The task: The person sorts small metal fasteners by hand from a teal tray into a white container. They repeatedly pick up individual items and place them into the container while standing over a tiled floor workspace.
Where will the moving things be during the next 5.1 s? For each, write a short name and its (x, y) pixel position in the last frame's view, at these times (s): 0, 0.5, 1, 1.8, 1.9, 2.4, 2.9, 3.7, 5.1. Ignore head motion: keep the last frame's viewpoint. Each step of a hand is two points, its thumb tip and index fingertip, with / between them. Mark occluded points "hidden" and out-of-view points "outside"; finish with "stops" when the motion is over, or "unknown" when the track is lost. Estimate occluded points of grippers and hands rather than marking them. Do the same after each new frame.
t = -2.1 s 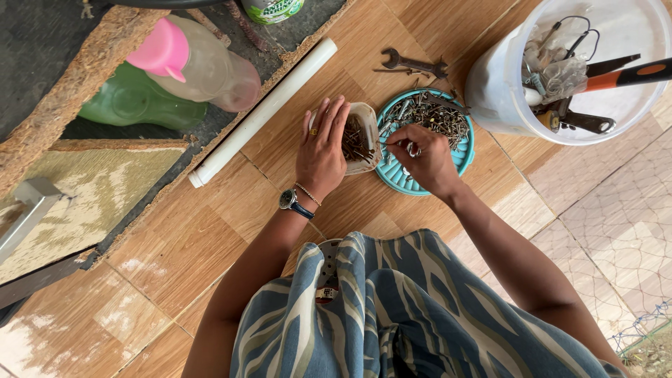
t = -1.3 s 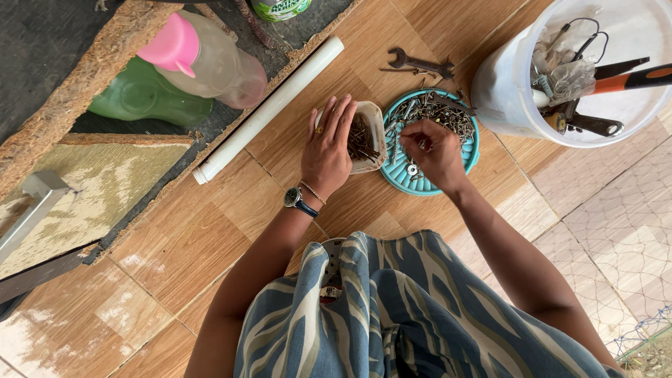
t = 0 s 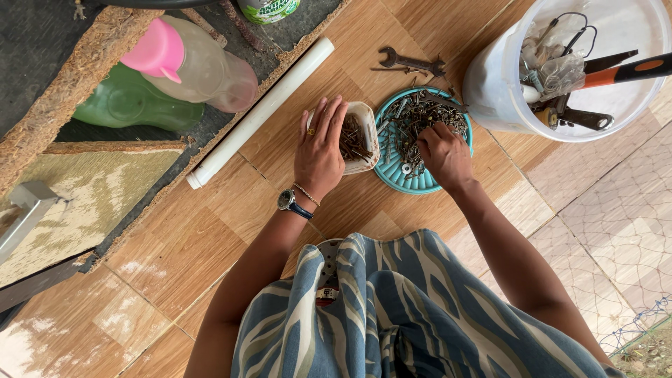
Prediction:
right hand: (421, 139)/(424, 142) (428, 140)/(427, 142) (425, 133)/(426, 136) (382, 136)/(382, 136) (377, 135)/(378, 135) (399, 121)/(395, 123) (413, 134)/(414, 134) (401, 138)/(405, 139) (375, 140)/(375, 141)

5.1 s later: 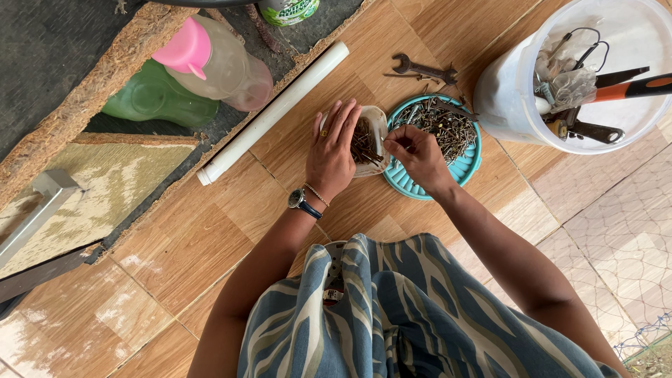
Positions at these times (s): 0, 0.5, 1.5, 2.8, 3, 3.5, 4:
dark rusty nail: hidden hidden hidden (435, 150) (419, 147) (382, 143) hidden
right hand: (387, 145)/(387, 146) (389, 143)/(389, 144) (452, 137)/(457, 134) (434, 154)/(436, 153) (423, 149)/(422, 147) (391, 147)/(392, 142) (391, 145)/(391, 138)

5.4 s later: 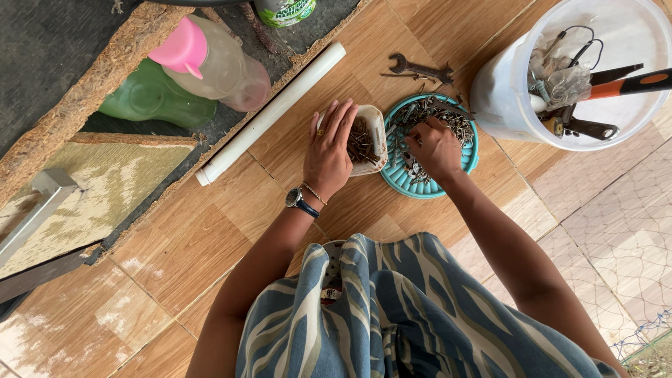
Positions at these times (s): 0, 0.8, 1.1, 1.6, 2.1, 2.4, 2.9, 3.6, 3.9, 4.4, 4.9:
long rusty nail: hidden (425, 135) (431, 136) (416, 137) (377, 136) (371, 133) hidden hidden hidden hidden hidden
right hand: (407, 140)/(417, 139) (429, 132)/(428, 132) (441, 131)/(439, 133) (441, 128)/(440, 130) (391, 144)/(388, 140) (378, 145)/(377, 138) (396, 140)/(394, 135) (438, 138)/(437, 131) (429, 136)/(428, 132) (432, 140)/(423, 139) (428, 139)/(422, 143)

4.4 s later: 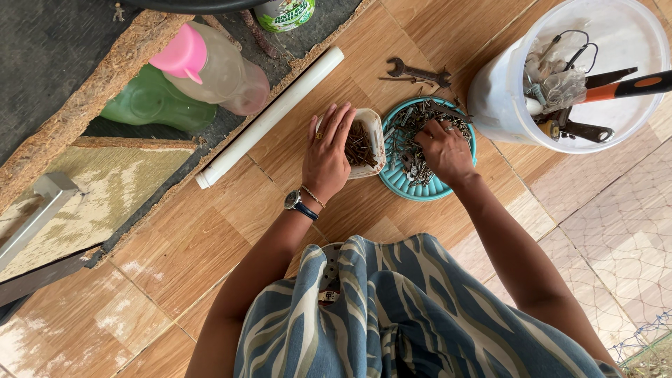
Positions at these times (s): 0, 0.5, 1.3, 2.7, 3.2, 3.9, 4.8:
right hand: (429, 142)/(420, 141) (424, 141)/(419, 144) (408, 137)/(405, 131) (430, 142)/(429, 140) (427, 145)/(429, 143) (429, 144)/(430, 146) (408, 141)/(407, 140)

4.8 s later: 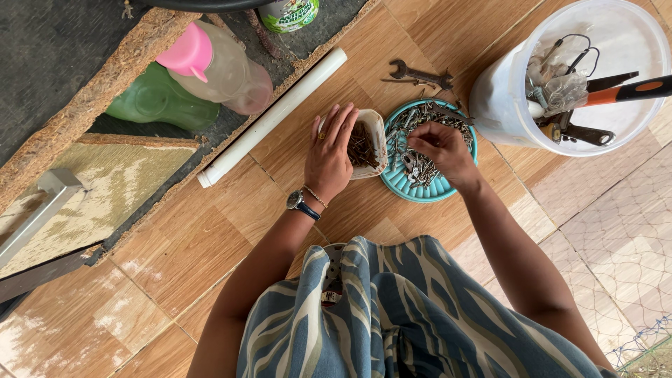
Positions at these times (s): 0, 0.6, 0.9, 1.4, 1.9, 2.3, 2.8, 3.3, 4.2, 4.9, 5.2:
short metal nail: (406, 141) (377, 142) hidden hidden hidden hidden hidden hidden hidden hidden hidden
right hand: (411, 142)/(410, 141) (380, 148)/(377, 143) (384, 146)/(380, 139) (422, 148)/(421, 143) (430, 168)/(431, 161) (421, 171)/(422, 154) (418, 171)/(421, 155) (405, 161)/(409, 144) (382, 150)/(383, 129) (420, 170)/(423, 160) (414, 183)/(422, 163)

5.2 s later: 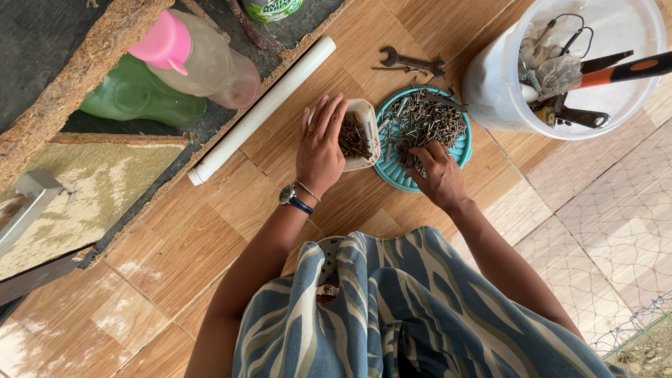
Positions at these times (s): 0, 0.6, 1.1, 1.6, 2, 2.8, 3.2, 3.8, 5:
right hand: (407, 172)/(414, 152) (405, 171)/(412, 152) (402, 166)/(410, 158) (399, 157)/(409, 157) (399, 141)/(400, 144) (419, 125)/(417, 124) (436, 143)/(435, 140) (456, 141)/(464, 123) (426, 152)/(434, 139)

